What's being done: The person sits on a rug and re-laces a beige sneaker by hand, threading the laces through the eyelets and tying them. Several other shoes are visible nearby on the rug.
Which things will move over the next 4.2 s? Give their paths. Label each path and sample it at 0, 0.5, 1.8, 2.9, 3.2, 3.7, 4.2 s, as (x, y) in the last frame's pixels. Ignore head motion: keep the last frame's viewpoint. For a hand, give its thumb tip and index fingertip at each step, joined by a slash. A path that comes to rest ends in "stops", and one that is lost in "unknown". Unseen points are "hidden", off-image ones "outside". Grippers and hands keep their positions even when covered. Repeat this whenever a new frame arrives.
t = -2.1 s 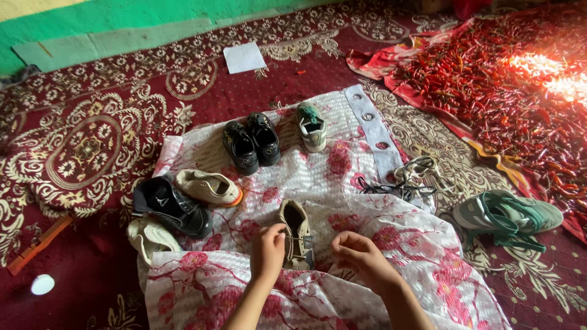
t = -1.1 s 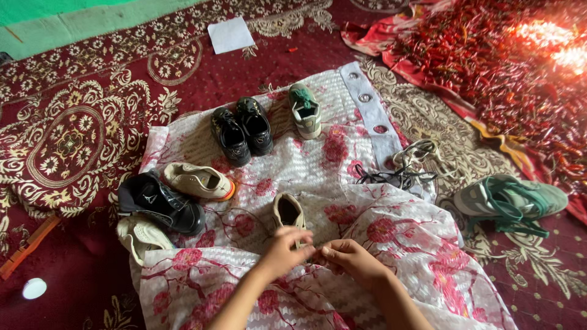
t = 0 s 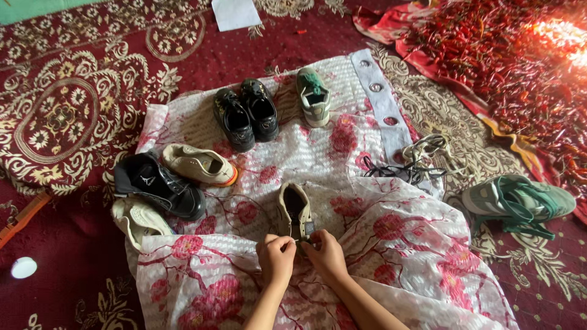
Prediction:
beige shoelace: (297, 240) (300, 238) (301, 238) (303, 245) (302, 240) (303, 241) (300, 277)
left hand: (292, 241)/(290, 242) (298, 238)/(296, 238) (279, 239)/(271, 231) (284, 234)/(279, 235) (275, 231)/(277, 231) (247, 231)/(253, 230) (248, 215)/(260, 207)
right hand: (304, 244)/(314, 238) (303, 239)/(310, 232) (352, 209)/(350, 207) (326, 229)/(321, 239) (332, 224)/(325, 225) (356, 217)/(350, 216) (430, 198)/(409, 200)

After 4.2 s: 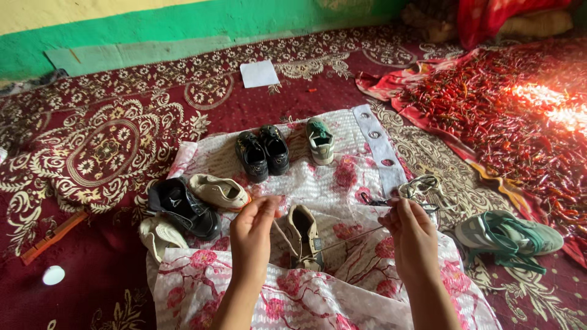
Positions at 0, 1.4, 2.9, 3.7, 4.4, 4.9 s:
beige shoelace: (307, 256) (309, 240) (303, 246) (304, 254) (314, 248) (310, 254)
left hand: (273, 203)/(280, 201) (306, 244)/(300, 241) (279, 230)/(281, 230) (280, 253)/(294, 244) (318, 253)/(325, 248) (324, 270)/(326, 273)
right hand: (406, 202)/(391, 204) (313, 240)/(313, 237) (320, 246)/(317, 235) (308, 236)/(304, 223) (321, 250)/(318, 249) (325, 271)/(326, 267)

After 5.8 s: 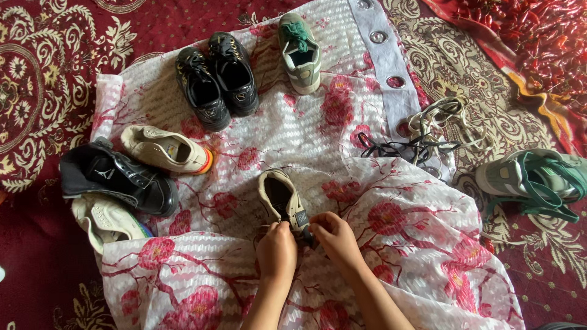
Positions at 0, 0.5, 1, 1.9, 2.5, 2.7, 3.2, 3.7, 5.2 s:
beige sneaker: (284, 205) (286, 203) (285, 203) (291, 219) (292, 213) (293, 209) (293, 209) (293, 209) (295, 201)
beige shoelace: (290, 228) (298, 228) (297, 227) (297, 294) (302, 234) (301, 229) (301, 233) outside (291, 225)
left hand: (286, 229)/(285, 231) (294, 226)/(293, 223) (292, 224)/(293, 221) (258, 257)/(256, 250) (273, 219)/(276, 232) (269, 217)/(271, 216) (233, 228)/(236, 224) (156, 274)/(171, 252) (290, 220)/(282, 215)
right hand: (312, 225)/(311, 221) (306, 228)/(306, 222) (306, 228)/(308, 222) (509, 232)/(507, 225) (321, 221)/(318, 226) (321, 209)/(320, 212) (348, 209)/(342, 209) (461, 220)/(436, 216) (298, 220)/(296, 209)

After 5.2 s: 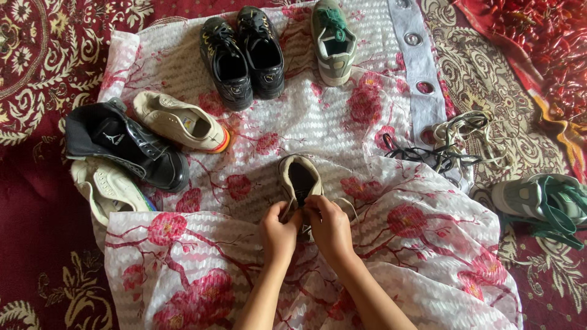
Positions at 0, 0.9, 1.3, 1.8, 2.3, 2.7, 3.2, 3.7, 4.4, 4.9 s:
beige sneaker: (302, 192) (302, 200) (300, 206) (300, 206) (300, 206) (300, 206) (299, 205) (299, 204) (304, 213) (304, 213)
beige shoelace: (302, 214) (298, 220) (308, 257) (301, 290) (311, 247) (315, 226) (315, 229) (314, 227) (317, 228) (337, 275)
left hand: (300, 210)/(291, 204) (279, 208)/(278, 207) (273, 230)/(272, 217) (274, 260)/(282, 256) (297, 251)/(295, 252) (300, 216)/(296, 214) (305, 217)/(302, 214) (306, 218)/(306, 213) (299, 228)/(288, 215) (265, 245)/(264, 240)
right hand: (310, 209)/(309, 198) (312, 219)/(309, 206) (323, 231)/(323, 221) (300, 281)/(286, 258) (368, 228)/(357, 216) (339, 223)/(332, 220) (335, 222)/(329, 217) (329, 224)/(323, 217) (358, 206)/(354, 201) (563, 239)/(562, 237)

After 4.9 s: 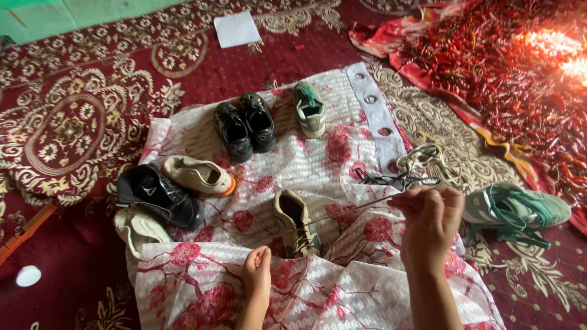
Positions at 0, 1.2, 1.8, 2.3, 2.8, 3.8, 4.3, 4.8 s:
beige shoelace: (305, 235) (301, 233) (295, 229) (293, 229) (292, 231) (291, 227) (294, 228) (299, 228)
left hand: (267, 249)/(266, 247) (273, 216)/(271, 217) (289, 219)/(290, 220) (292, 227)/(292, 223) (288, 226)/(288, 222) (290, 226)/(293, 222) (290, 226)/(291, 225) (268, 230)/(273, 231)
right hand: (434, 192)/(433, 191) (311, 226)/(310, 221) (302, 224)/(300, 217) (303, 215)/(299, 213) (299, 224)/(297, 220) (299, 222)/(297, 217) (300, 222)/(302, 214) (318, 215)/(313, 210)

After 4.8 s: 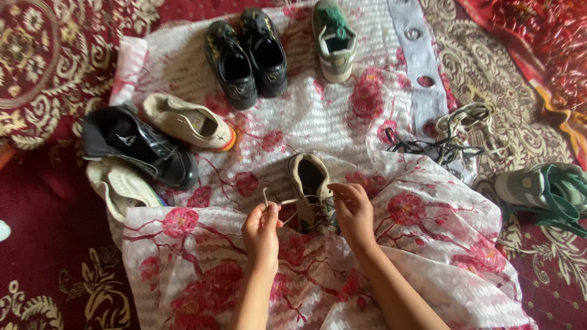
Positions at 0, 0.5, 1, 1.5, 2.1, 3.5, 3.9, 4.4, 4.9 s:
beige sneaker: (313, 192) (310, 215) (310, 215) (310, 215) (310, 215) (306, 194) (309, 193) (311, 191) (318, 195)
beige shoelace: (311, 205) (312, 229) (306, 261) (321, 259) (320, 238) (316, 214) (320, 212) (323, 210) (330, 206)
left hand: (274, 206)/(279, 207) (293, 258)/(301, 256) (247, 281)/(268, 294) (315, 280)/(308, 245) (334, 270)/(339, 263) (312, 197)/(311, 194) (316, 198)/(316, 195) (317, 195)/(312, 185) (296, 212)/(279, 196)
right hand: (335, 192)/(330, 185) (307, 254)/(303, 240) (276, 312)/(259, 268) (334, 287)/(311, 276) (352, 258)/(347, 248) (329, 199)/(326, 196) (326, 204)/(327, 198) (329, 202)/(329, 195) (367, 191)/(367, 185)

